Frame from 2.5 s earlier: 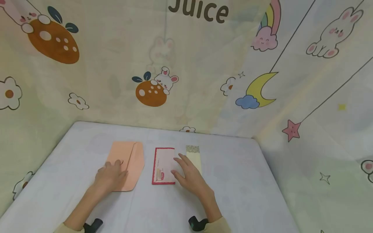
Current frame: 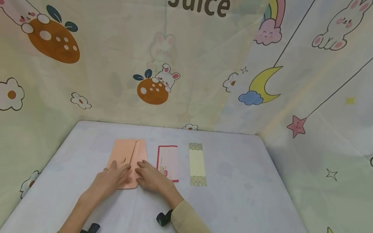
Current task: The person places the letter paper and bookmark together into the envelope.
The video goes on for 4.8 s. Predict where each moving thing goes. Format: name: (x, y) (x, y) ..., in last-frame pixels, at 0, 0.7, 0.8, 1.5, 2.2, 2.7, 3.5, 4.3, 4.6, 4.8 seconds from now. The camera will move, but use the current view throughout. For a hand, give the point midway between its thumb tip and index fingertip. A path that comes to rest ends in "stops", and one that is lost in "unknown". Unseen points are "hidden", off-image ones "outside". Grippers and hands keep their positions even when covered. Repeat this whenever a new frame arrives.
red-bordered letter paper: (167, 163) (167, 163) (167, 163) (167, 163) (167, 162) (167, 163) (164, 164) (151, 162) (148, 162) (146, 163)
right hand: (136, 176) (137, 175) (139, 172) (165, 163) (170, 166) (175, 163) (175, 165) (160, 163) (158, 162) (155, 163)

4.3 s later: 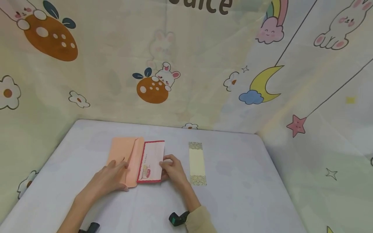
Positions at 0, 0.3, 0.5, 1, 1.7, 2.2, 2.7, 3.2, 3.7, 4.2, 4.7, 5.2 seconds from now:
red-bordered letter paper: (152, 162) (148, 162) (145, 162) (141, 161) (137, 162) (135, 162) (134, 163) (131, 164) stops
right hand: (160, 162) (157, 162) (155, 162) (149, 162) (143, 164) (139, 165) (137, 166) (133, 166) (130, 166) (130, 167) (138, 168) (158, 166)

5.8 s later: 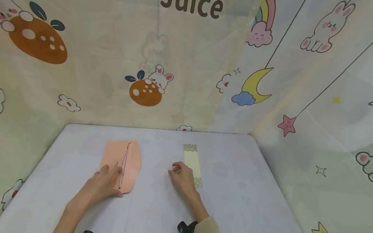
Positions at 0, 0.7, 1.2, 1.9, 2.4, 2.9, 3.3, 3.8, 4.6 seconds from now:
cream bookmark with patterned ends: (192, 164) (192, 164) (192, 164) (192, 167) (191, 167) (189, 168) (184, 167) (178, 166) (166, 165)
right hand: (172, 170) (190, 169) (193, 172) (199, 169) (200, 170) (198, 170) (193, 169) (187, 168) (173, 168)

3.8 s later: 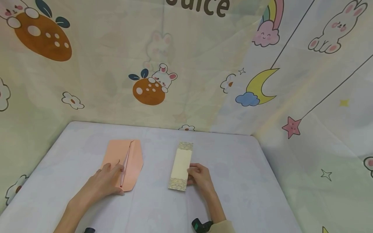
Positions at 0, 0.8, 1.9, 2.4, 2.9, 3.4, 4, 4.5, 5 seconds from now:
cream bookmark with patterned ends: (181, 166) (168, 165) (147, 164) (144, 163) (140, 164) (136, 164) stops
right hand: (189, 169) (175, 168) (155, 167) (151, 166) (147, 165) (144, 164) (143, 164) (144, 163) (141, 165)

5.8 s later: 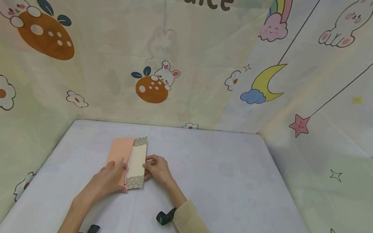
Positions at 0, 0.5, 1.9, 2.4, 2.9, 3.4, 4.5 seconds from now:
cream bookmark with patterned ends: (137, 162) (136, 163) (133, 163) (131, 164) (130, 162) stops
right hand: (143, 164) (141, 165) (135, 167) (132, 168) (130, 168) (130, 168) (134, 164)

